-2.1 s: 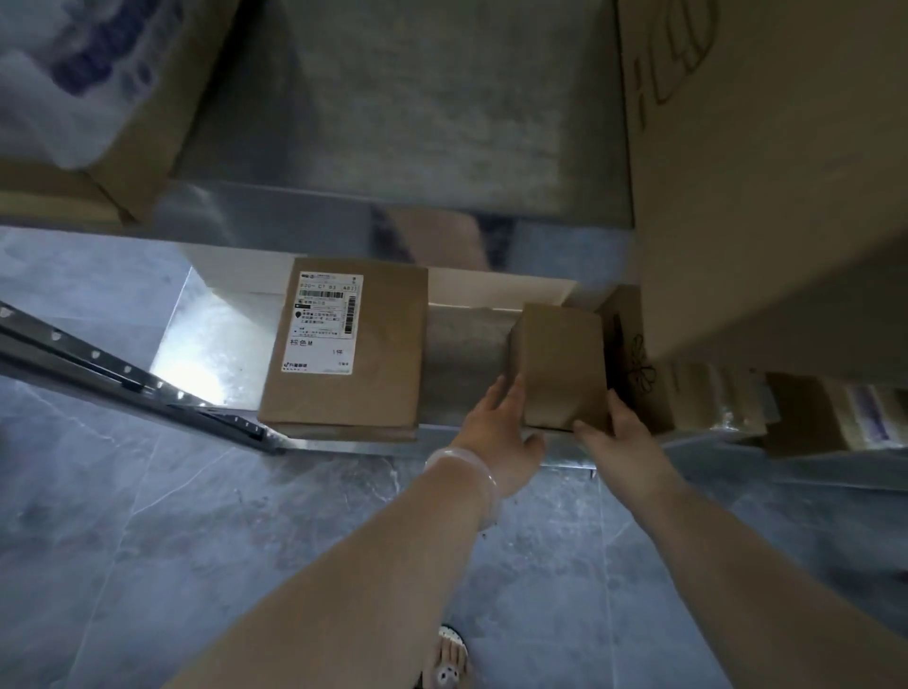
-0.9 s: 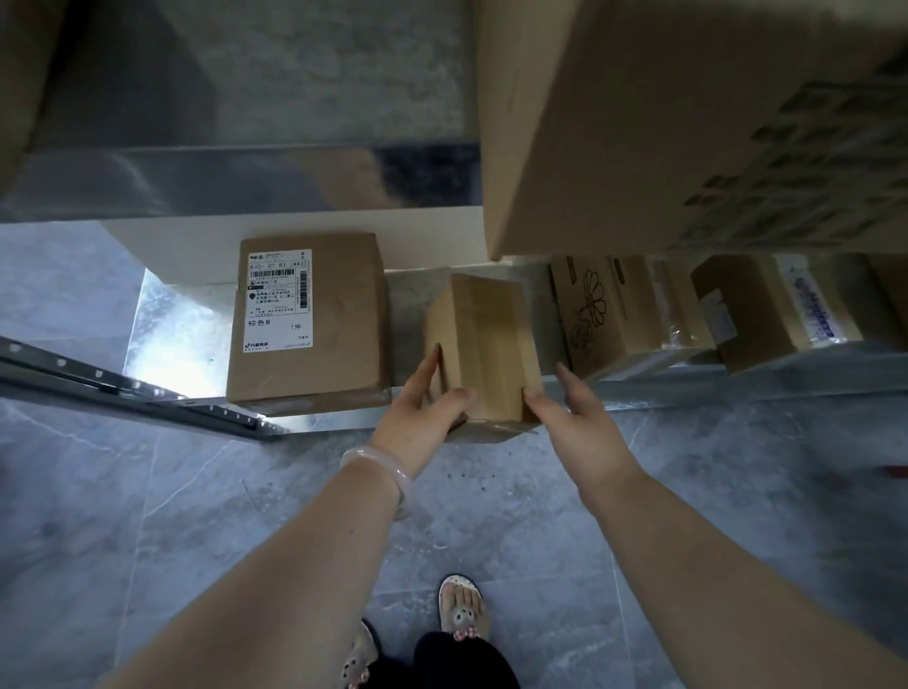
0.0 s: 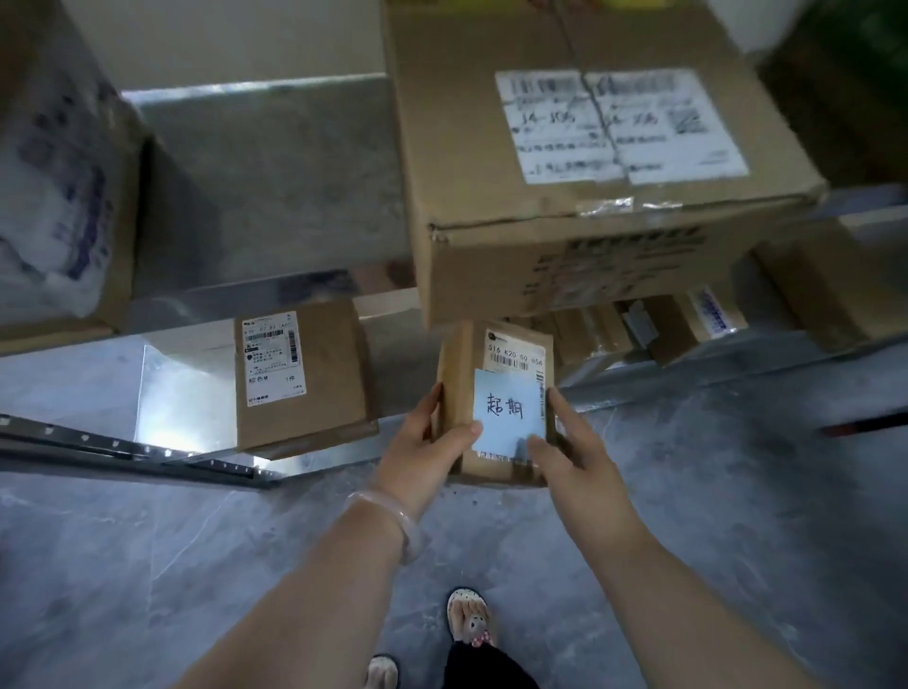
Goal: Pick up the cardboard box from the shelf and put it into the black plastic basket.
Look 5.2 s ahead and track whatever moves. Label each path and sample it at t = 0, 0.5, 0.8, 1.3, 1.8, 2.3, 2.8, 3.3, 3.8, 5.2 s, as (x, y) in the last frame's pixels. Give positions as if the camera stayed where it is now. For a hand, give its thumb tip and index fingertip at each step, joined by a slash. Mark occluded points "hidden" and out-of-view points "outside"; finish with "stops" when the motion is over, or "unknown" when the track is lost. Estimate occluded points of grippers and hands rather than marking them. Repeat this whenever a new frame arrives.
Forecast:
small cardboard box with blue note: (497, 402) outside hidden hidden hidden hidden hidden hidden hidden hidden
left hand: (487, 425)/(453, 382) outside unknown
right hand: (529, 434)/(542, 381) outside unknown

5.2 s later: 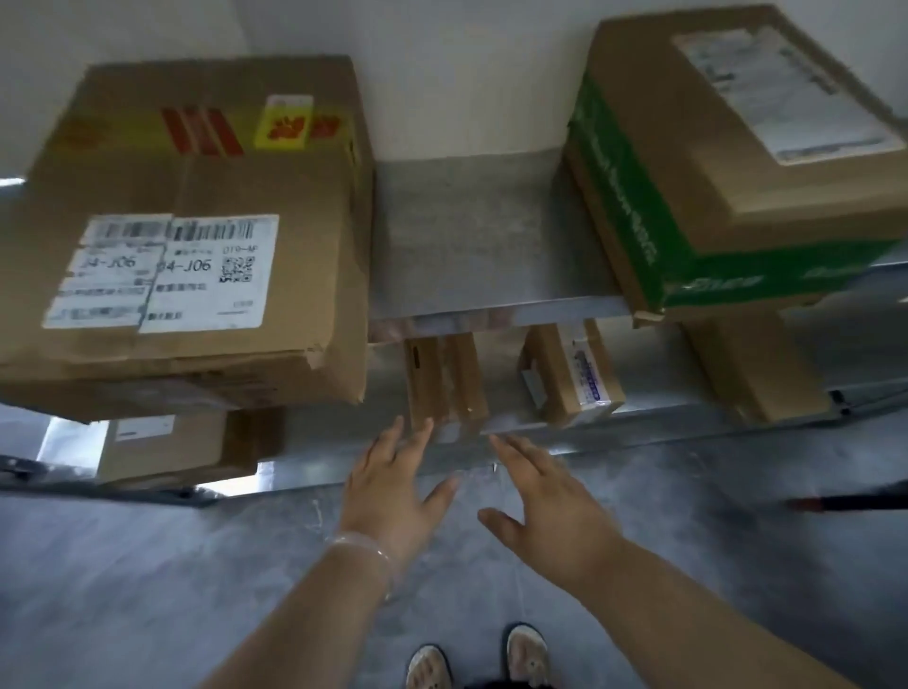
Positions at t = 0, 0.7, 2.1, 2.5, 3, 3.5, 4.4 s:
cardboard box with flower drawing: (445, 384) (442, 383) (447, 390) (435, 394) (398, 395) (393, 400) (393, 400)
left hand: (456, 472)/(426, 410) (468, 391)/(416, 368) (465, 422)/(406, 394) (444, 418)/(402, 382) (373, 416)/(381, 379) (510, 386)/(482, 335) (580, 386)/(556, 359)
right hand: (477, 506)/(492, 427) (487, 407)/(474, 383) (466, 417)/(470, 387) (462, 421)/(471, 378) (440, 443)/(433, 397) (580, 382)/(591, 344) (606, 399)/(594, 368)

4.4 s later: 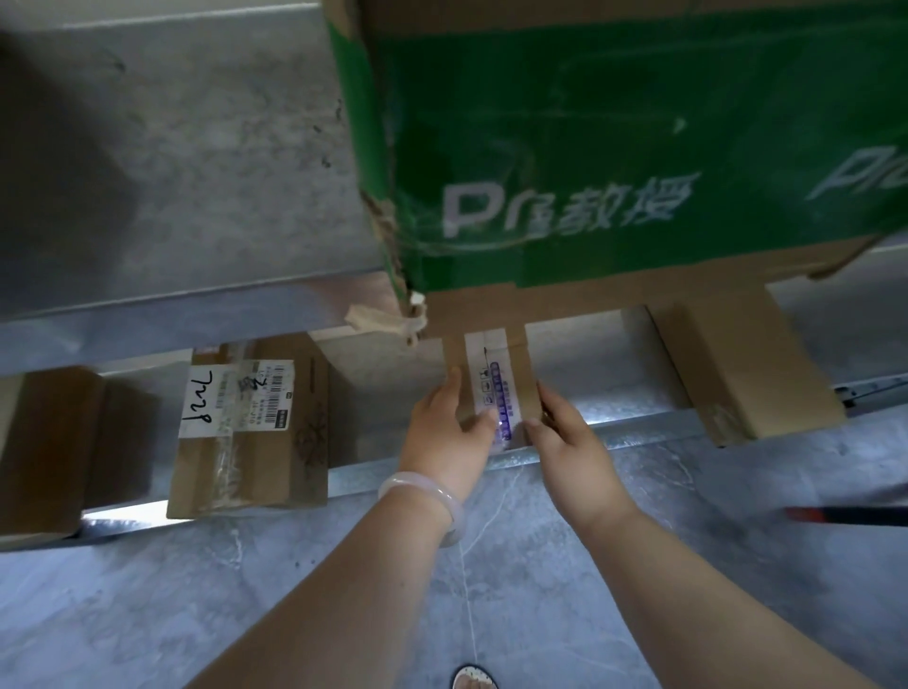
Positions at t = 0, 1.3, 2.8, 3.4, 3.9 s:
cardboard box with purple-printed tape and blue note: (491, 386) (441, 395) hidden hidden hidden
left hand: (493, 404)/(468, 364) (482, 452)/(380, 372) unknown
right hand: (527, 422)/(512, 379) (487, 451)/(480, 392) unknown

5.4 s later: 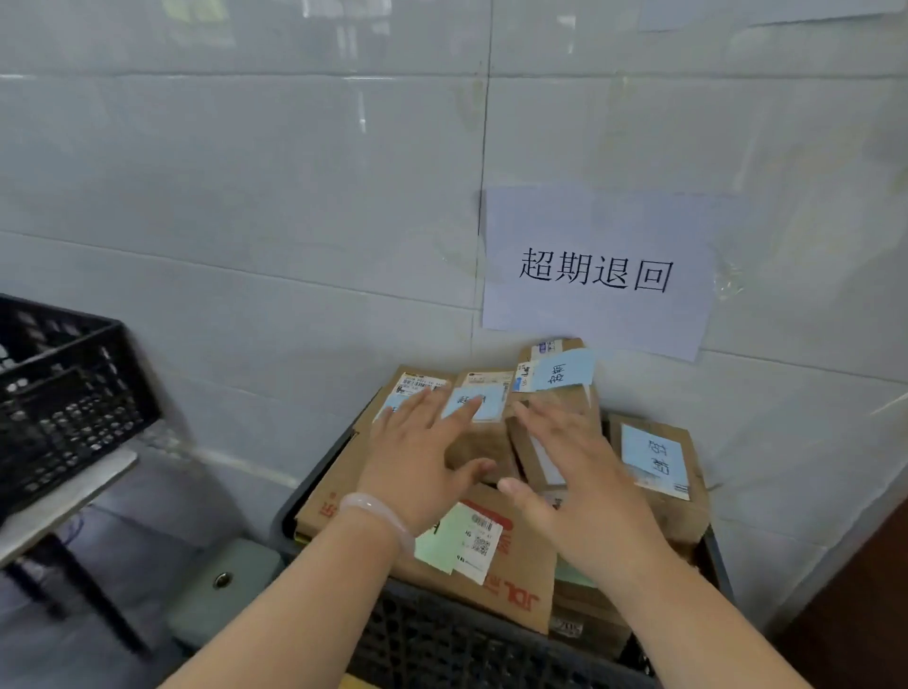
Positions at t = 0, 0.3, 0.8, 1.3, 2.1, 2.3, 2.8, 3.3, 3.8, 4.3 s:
left hand: (491, 457)/(476, 391) (276, 573)/(248, 484) outside unknown
right hand: (499, 484)/(508, 402) (269, 620)/(266, 494) outside unknown

